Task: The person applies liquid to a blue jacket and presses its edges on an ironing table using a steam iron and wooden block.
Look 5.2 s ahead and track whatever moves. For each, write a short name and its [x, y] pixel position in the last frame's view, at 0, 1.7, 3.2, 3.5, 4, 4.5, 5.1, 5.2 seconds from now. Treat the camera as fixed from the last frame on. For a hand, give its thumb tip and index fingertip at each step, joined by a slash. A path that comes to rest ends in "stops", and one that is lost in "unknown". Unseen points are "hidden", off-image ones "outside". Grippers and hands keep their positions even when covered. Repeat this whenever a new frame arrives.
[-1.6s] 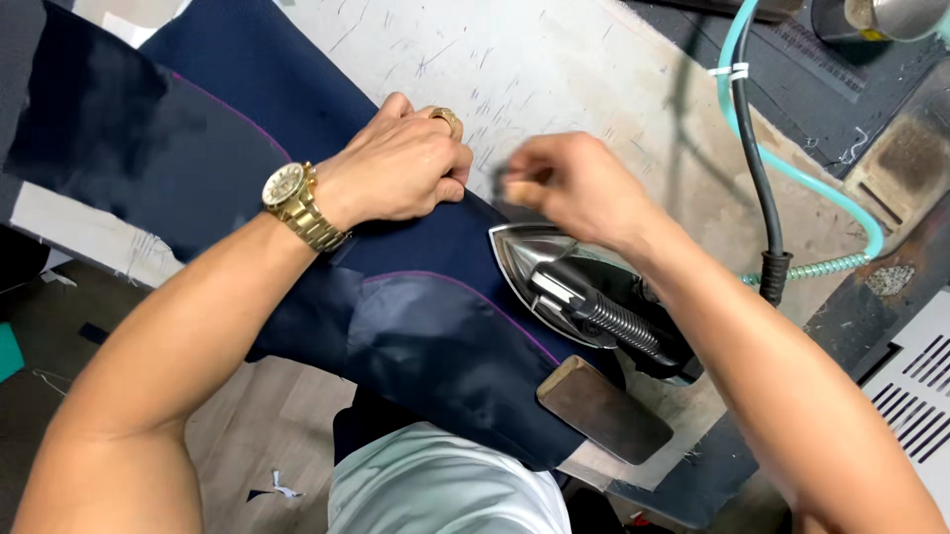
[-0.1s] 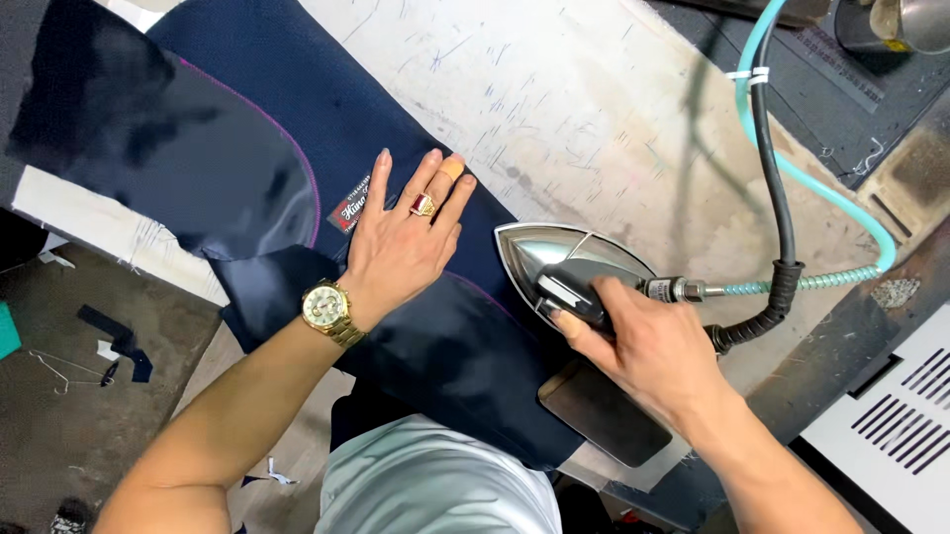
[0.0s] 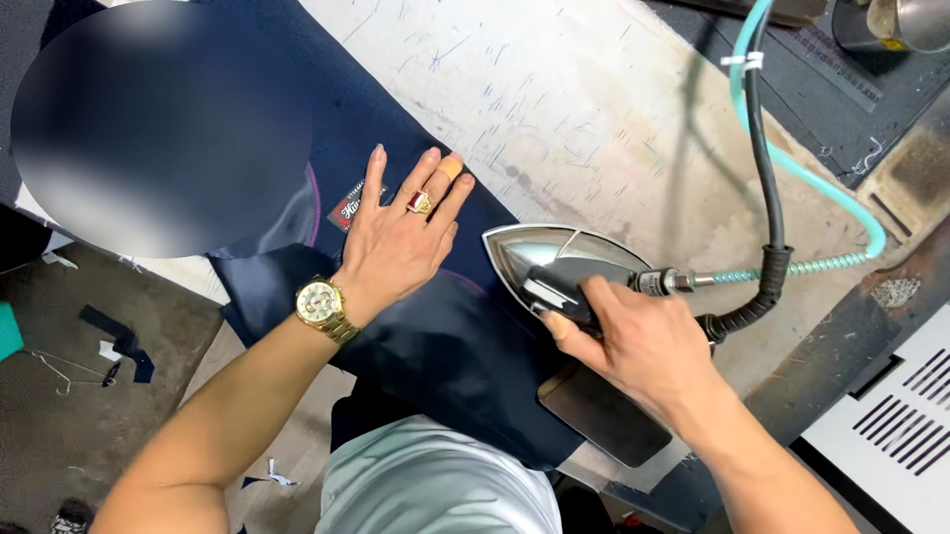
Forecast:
steam iron with black handle: [579, 289] [553, 238] [685, 304] [744, 339] [609, 315] [632, 306] [806, 340] [806, 340]
shorter dark wooden block: [603, 414] [603, 414] [603, 414] [603, 414] [603, 414] [623, 425] [565, 313] [563, 306]
longer wooden block with small holes: [764, 7] outside [531, 237] [509, 218] [497, 209] [497, 209] [508, 197] [493, 191]
left hand: [454, 217]/[469, 177] outside [481, 251]/[540, 201] [451, 220]/[525, 161] [520, 356]/[519, 313] [584, 436]/[626, 421] [508, 300]/[565, 260] [478, 258]/[538, 219]
right hand: [550, 319]/[607, 311] [509, 259]/[545, 240] [682, 314]/[714, 300] [760, 340]/[762, 329] [591, 360]/[623, 336] [623, 336]/[662, 319] [679, 384]/[699, 375] [578, 351]/[610, 328]

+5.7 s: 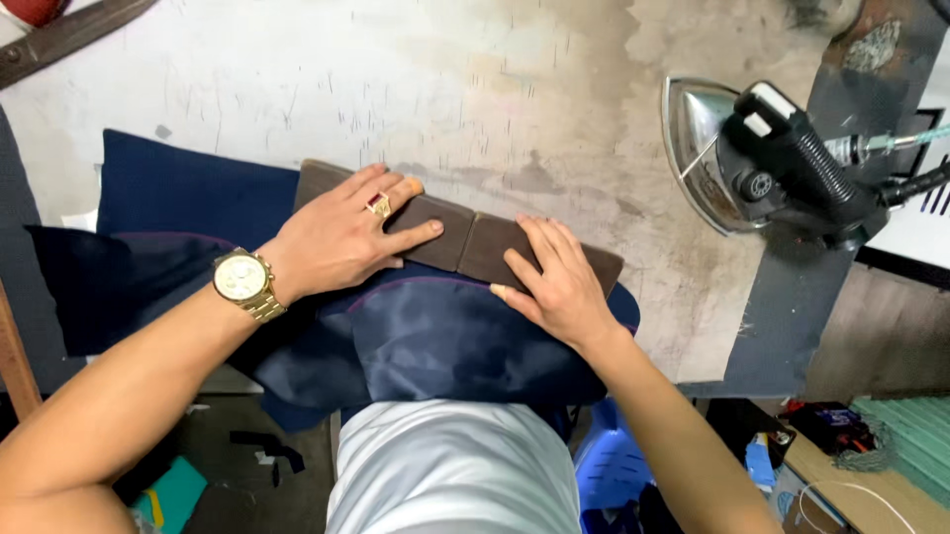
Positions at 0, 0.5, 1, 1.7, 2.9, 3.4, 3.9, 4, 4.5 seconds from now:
navy blue jacket panel: [334, 289] [334, 289] [334, 289] [334, 289] [372, 302] [368, 326] [364, 349] [382, 337] [377, 321]
shorter dark wooden block: [540, 260] [537, 266] [556, 77] stops
longer wooden block with small holes: [386, 217] [385, 225] [359, 27] stops
left hand: [405, 268]/[436, 234] [406, 268]/[436, 235] [384, 180]/[388, 145] [533, 372]/[533, 356] [644, 375]/[621, 363] unknown
right hand: [491, 293]/[503, 258] [489, 285]/[501, 256] [735, 194]/[757, 179] [645, 392]/[646, 379] [617, 336]/[616, 295] [591, 336]/[602, 256] [590, 365]/[576, 333] [552, 319]/[557, 280] [546, 297]/[568, 275]

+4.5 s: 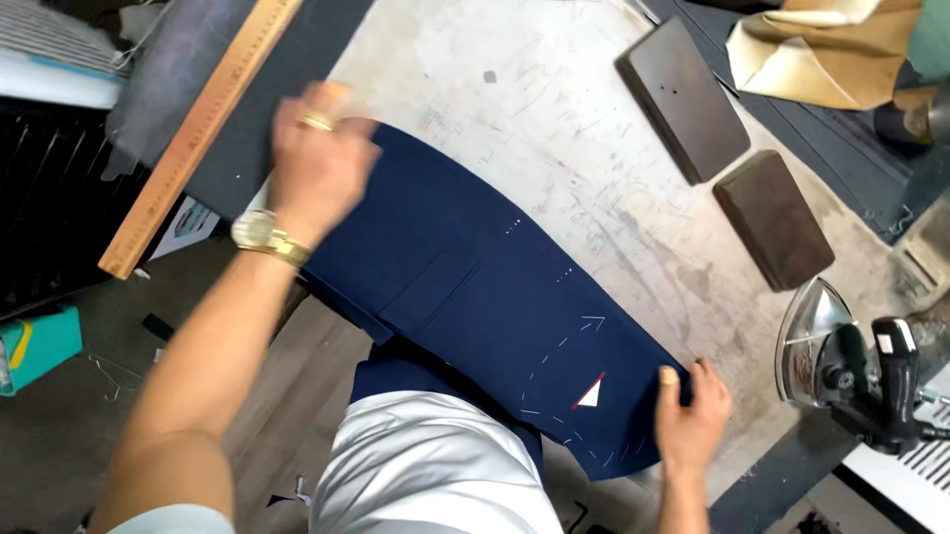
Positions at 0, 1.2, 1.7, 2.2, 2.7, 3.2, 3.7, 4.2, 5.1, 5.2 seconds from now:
navy blue jacket panel: [475, 304] hidden outside [740, 474] [531, 266] [520, 260] [503, 263] [527, 282] [544, 251] [544, 251]
left hand: [376, 150]/[371, 119] [635, 498]/[703, 474] [662, 484]/[681, 482] [483, 218]/[477, 222] [396, 139]/[382, 135] [307, 138]/[296, 141] [283, 148]/[245, 181] [540, 265]/[550, 232] [558, 187]/[580, 151] [582, 199]/[607, 167]

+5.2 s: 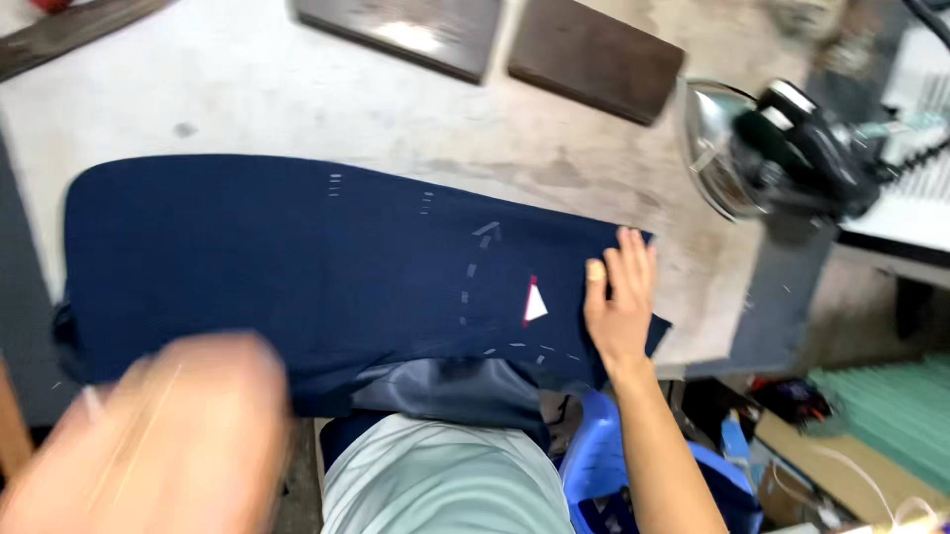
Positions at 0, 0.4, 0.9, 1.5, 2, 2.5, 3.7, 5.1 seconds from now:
navy blue jacket panel: [356, 282] [380, 294] [444, 301] [444, 301] [488, 331] [486, 334] [469, 348] [465, 343]
left hand: [363, 200]/[357, 152] [444, 224]/[449, 189] [551, 297]/[565, 282] [647, 296]/[649, 272] [649, 301]/[648, 276] [651, 303]/[652, 278] [652, 308]/[649, 282] [644, 304]/[646, 271]
right hand: [595, 265]/[602, 254] [630, 249]/[655, 227] [683, 263]/[693, 251] [659, 250]/[645, 253] [649, 260]/[634, 250] [649, 263]/[639, 249] [648, 260]/[648, 241] [644, 261]/[632, 248]

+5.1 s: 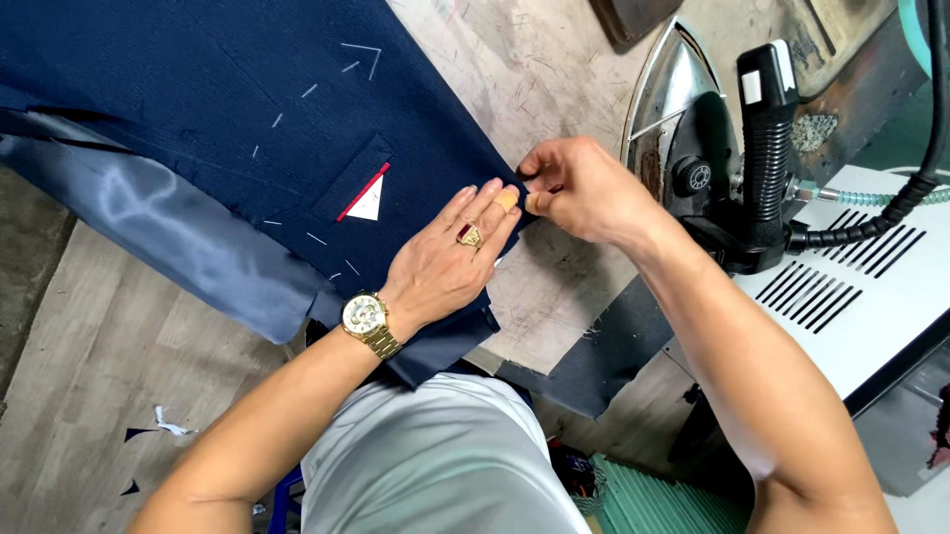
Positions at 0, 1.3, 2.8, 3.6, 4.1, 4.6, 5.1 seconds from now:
steam iron with black handle: [720, 156] [720, 156] [626, 243] [609, 243] [609, 243] [609, 243] [558, 208]
navy blue jacket panel: [230, 133] [231, 134] [194, 82] stops
left hand: [498, 246]/[521, 205] [500, 252]/[528, 211] [501, 256]/[525, 226] [504, 142]/[483, 141] [506, 101]/[485, 121] [482, 187]/[506, 147] [419, 117]/[482, 61]
right hand: [526, 204]/[522, 185] [532, 208]/[551, 196] [614, 278]/[654, 243] [538, 165]/[552, 160] [518, 159]/[543, 153] [637, 290]/[641, 228] [535, 248]/[581, 195]

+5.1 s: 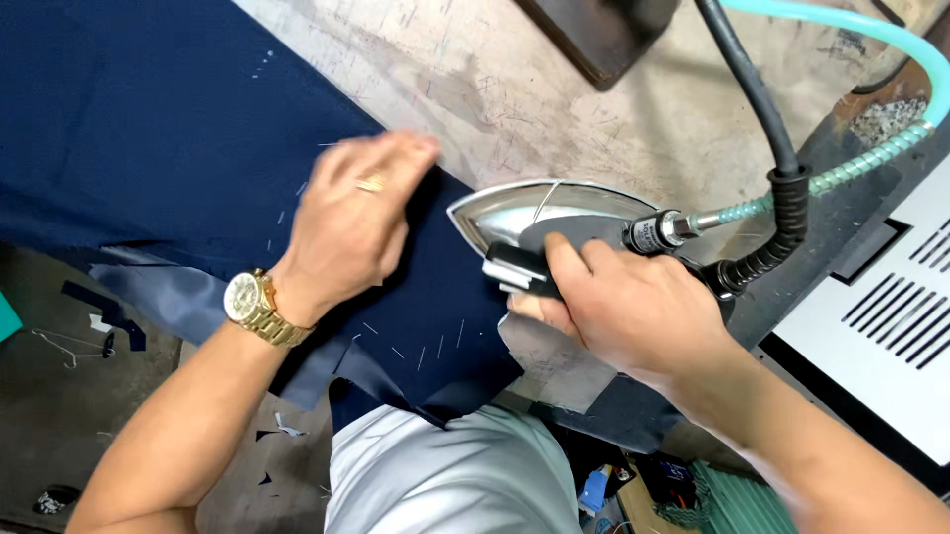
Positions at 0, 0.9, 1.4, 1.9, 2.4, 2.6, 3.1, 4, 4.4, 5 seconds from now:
steam iron with black handle: [564, 249] [542, 234] [519, 215] [486, 198] [540, 232] [630, 256] [712, 182] [712, 182] [712, 182] [553, 95]
shorter dark wooden block: [597, 33] [597, 33] [597, 33] [597, 33] outside [439, 153] [492, 253] [377, 211] stops
left hand: [386, 204]/[428, 148] [383, 198]/[410, 142] [342, 158]/[348, 112] [312, 58]/[325, 12] [509, 21]/outside [399, 191]/[421, 110] [381, 187]/[393, 147] [324, 67]/[309, 41] [309, 125]/[310, 54] [301, 135]/[312, 66]
right hand: [515, 315]/[566, 251] [471, 280]/[548, 267] [450, 253]/[517, 234] [400, 224]/[473, 208] [481, 266]/[550, 248] [598, 277]/[634, 240] [439, 292]/[462, 242] [352, 168]/[344, 139] [446, 170]/[466, 134] [485, 137]/[538, 99]

